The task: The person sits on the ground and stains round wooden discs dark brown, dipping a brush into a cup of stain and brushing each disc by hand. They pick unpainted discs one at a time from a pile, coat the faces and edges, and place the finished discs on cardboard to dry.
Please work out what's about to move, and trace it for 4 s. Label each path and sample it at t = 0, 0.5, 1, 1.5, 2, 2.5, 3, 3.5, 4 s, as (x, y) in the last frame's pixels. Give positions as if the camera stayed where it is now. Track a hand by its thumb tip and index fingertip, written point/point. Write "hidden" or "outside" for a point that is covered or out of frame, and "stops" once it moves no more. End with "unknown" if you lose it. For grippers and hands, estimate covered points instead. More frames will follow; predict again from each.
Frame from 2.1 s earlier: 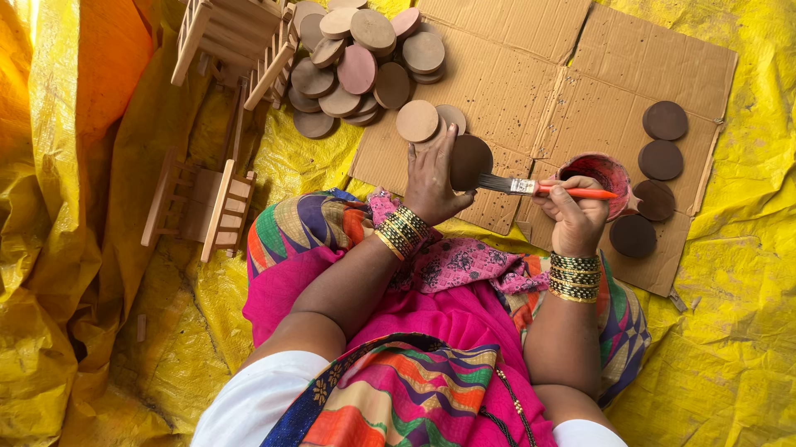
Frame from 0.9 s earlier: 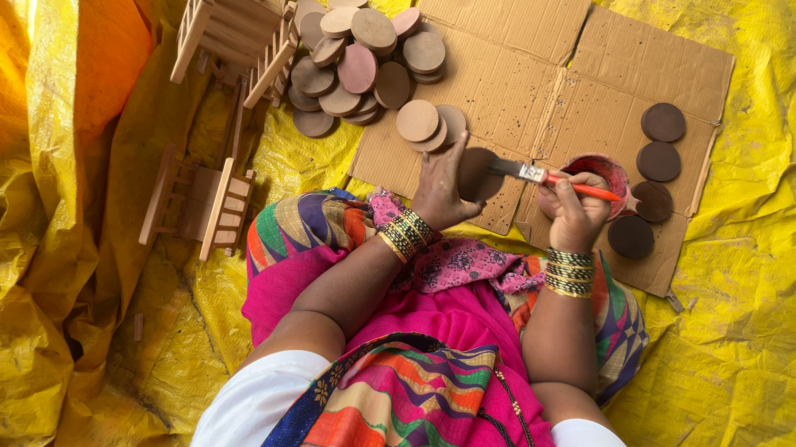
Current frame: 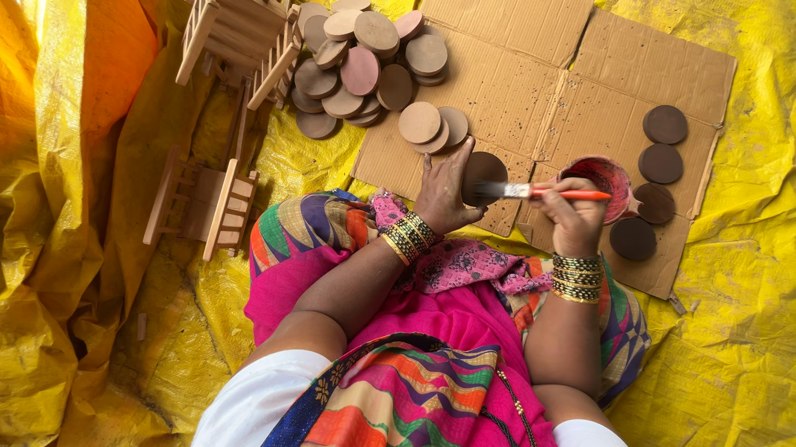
paintbrush with orange handle: (537, 191) (538, 190) (533, 183) (566, 184) (771, 320) (793, 351) (764, 331) (756, 325) (754, 323)
round wooden disc: (483, 178) (479, 176) (474, 177) (446, 169) (479, 186) (663, 247) (616, 271) (623, 268) (635, 245)
left hand: (483, 213)/(468, 138) (481, 207)/(461, 134) (471, 207)/(459, 134) (452, 192)/(423, 124) (466, 210)/(451, 138) (621, 271)/(651, 189) (600, 283)/(604, 231) (606, 283)/(613, 230) (619, 263)/(628, 204)
right hand: (550, 191)/(558, 185) (550, 189)/(554, 185) (544, 183)/(550, 180) (579, 190)/(582, 192) (769, 352)/(768, 331) (759, 387)/(764, 369) (738, 366)/(740, 352) (733, 361)/(734, 346) (734, 357)/(734, 341)

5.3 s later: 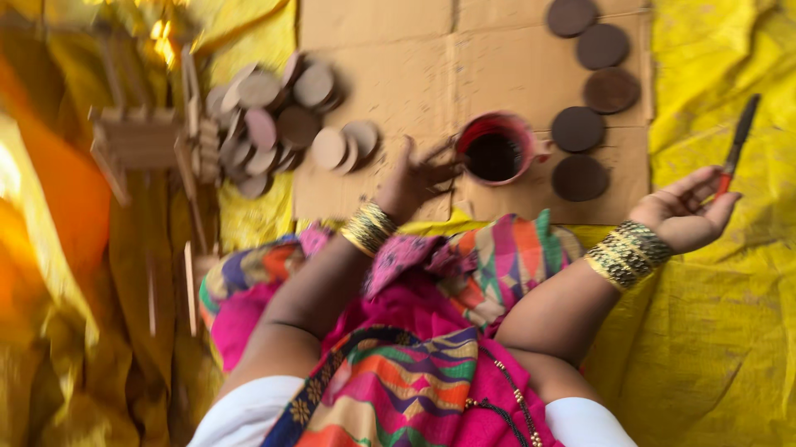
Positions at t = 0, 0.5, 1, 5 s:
pink patterned rag: (404, 255) (404, 255) (396, 258) (451, 278)
left hand: (405, 136)/(454, 141) (333, 207)/(364, 178) (392, 253)/(390, 241) (442, 280)/(442, 275)

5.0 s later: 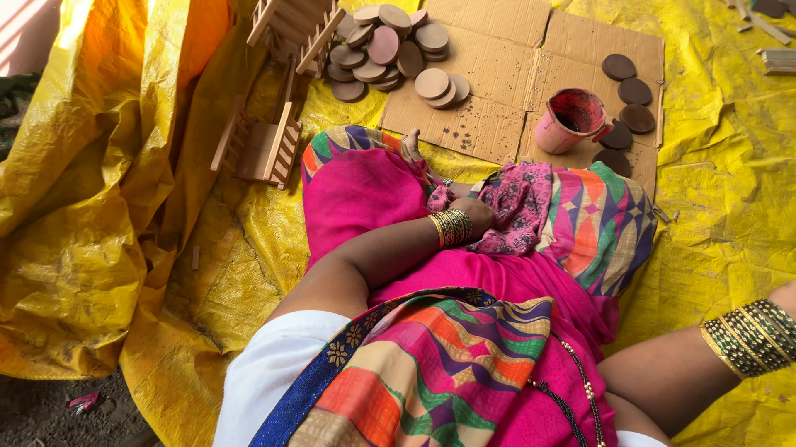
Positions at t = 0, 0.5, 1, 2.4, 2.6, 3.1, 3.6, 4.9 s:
paintbrush with orange handle: hidden hidden hidden (584, 139) (568, 146) (553, 141) (566, 141) (562, 134)
pink patterned rag: (510, 207) (494, 226) (494, 210) (488, 189) (485, 192) (479, 209) (481, 199) (481, 199)
left hand: (487, 221)/(483, 221) (522, 232)/(560, 189) (487, 224)/(478, 209) (468, 206)/(466, 210) (468, 190)/(457, 194) (442, 254)/(457, 252) (465, 161)/(458, 163) (464, 172)/(453, 171)

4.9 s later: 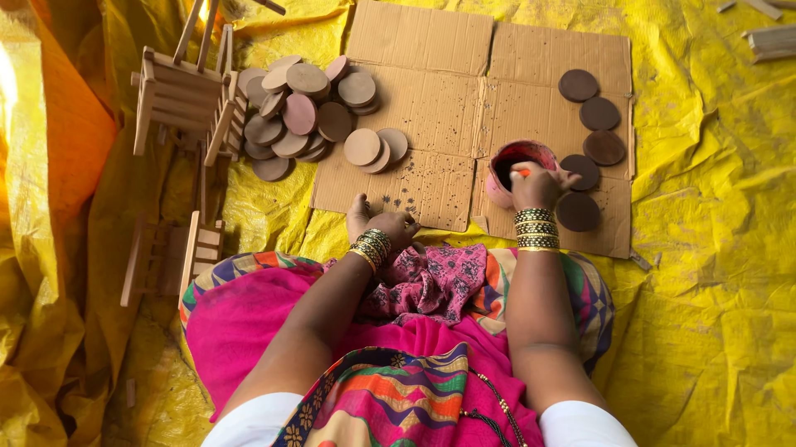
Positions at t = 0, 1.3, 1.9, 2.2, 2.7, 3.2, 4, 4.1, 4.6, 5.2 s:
paintbrush with orange handle: (521, 173) (527, 164) (522, 165) (520, 166) (558, 176) (590, 196) (601, 200) (600, 199) (572, 203) (567, 208)
right hand: (508, 167)/(509, 166) (515, 166)/(518, 164) (509, 161)/(511, 160) (509, 161)/(511, 159) (572, 168)/(579, 165) (608, 189)/(621, 184) (616, 195)/(630, 192) (615, 194)/(630, 192) (582, 212)/(581, 200) (581, 217)/(577, 210)

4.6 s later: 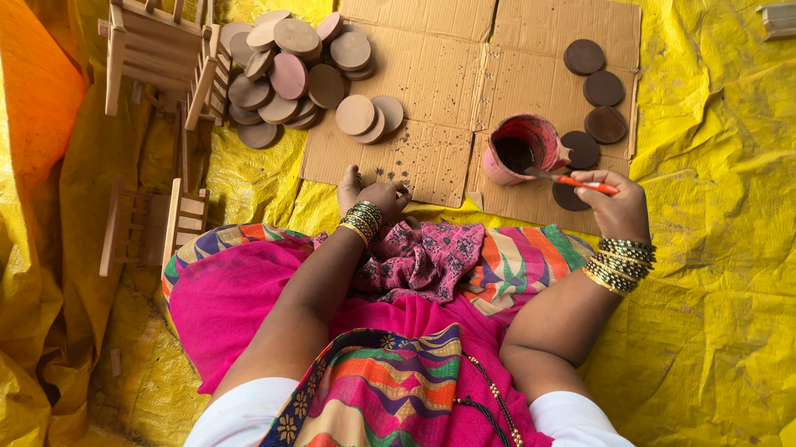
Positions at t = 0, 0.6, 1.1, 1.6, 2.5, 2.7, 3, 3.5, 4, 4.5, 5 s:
paintbrush with orange handle: (570, 181) (564, 187) (578, 151) (549, 148) (557, 140) (555, 140) (551, 139) (576, 136) (626, 124) (611, 115) (575, 141)
round wooden disc: (356, 114) (356, 114) (356, 114) (356, 114) (356, 116) (361, 115) (400, 155) (391, 184) (386, 217) (403, 188) (510, 101)
left hand: (412, 198)/(406, 193) (412, 201)/(406, 196) (413, 202)/(408, 199) (393, 190)/(389, 185) (346, 141)/(348, 91) (369, 141)/(341, 87) (381, 153)/(385, 138) (390, 172)/(391, 155) (393, 200)/(396, 169) (414, 169)/(394, 132) (502, 106)/(469, 70)
right hand: (579, 191)/(578, 179) (577, 196)/(574, 188) (593, 143)/(606, 141) (558, 147)/(571, 140) (567, 138)/(578, 134) (564, 136)/(574, 133) (563, 128)/(576, 124) (600, 135)/(612, 135) (663, 142)/(652, 131) (648, 134)/(643, 122) (606, 137)/(606, 130)

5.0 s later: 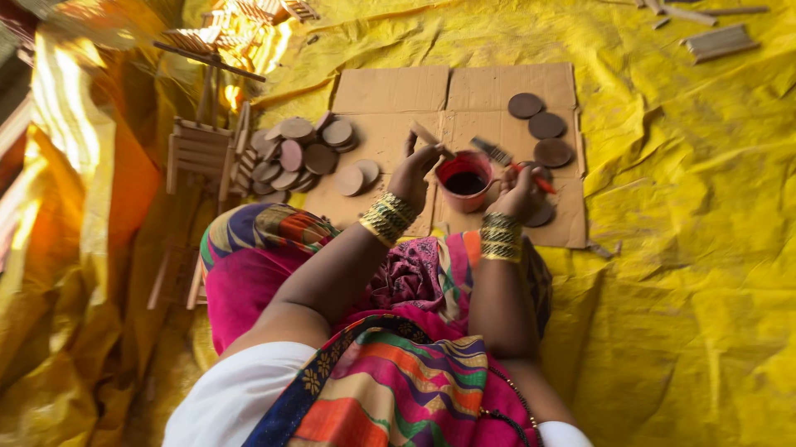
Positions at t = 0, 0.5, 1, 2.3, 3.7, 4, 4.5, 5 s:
paintbrush with orange handle: (512, 165) (504, 160) (537, 173) (464, 154) (410, 182) (425, 170) (419, 177) (422, 182)
round wooden disc: (427, 137) (406, 154) (395, 227) (372, 155) (375, 179) stops
left hand: (435, 145)/(417, 127) (412, 172)/(407, 149) (433, 239)/(435, 249) (375, 167)/(401, 162) (365, 184)/(398, 190) stops
right hand: (534, 156)/(538, 152) (516, 147)/(524, 144) (550, 164)/(563, 161) (486, 151)/(486, 147) (429, 173)/(431, 169) (442, 166)/(446, 161) stops

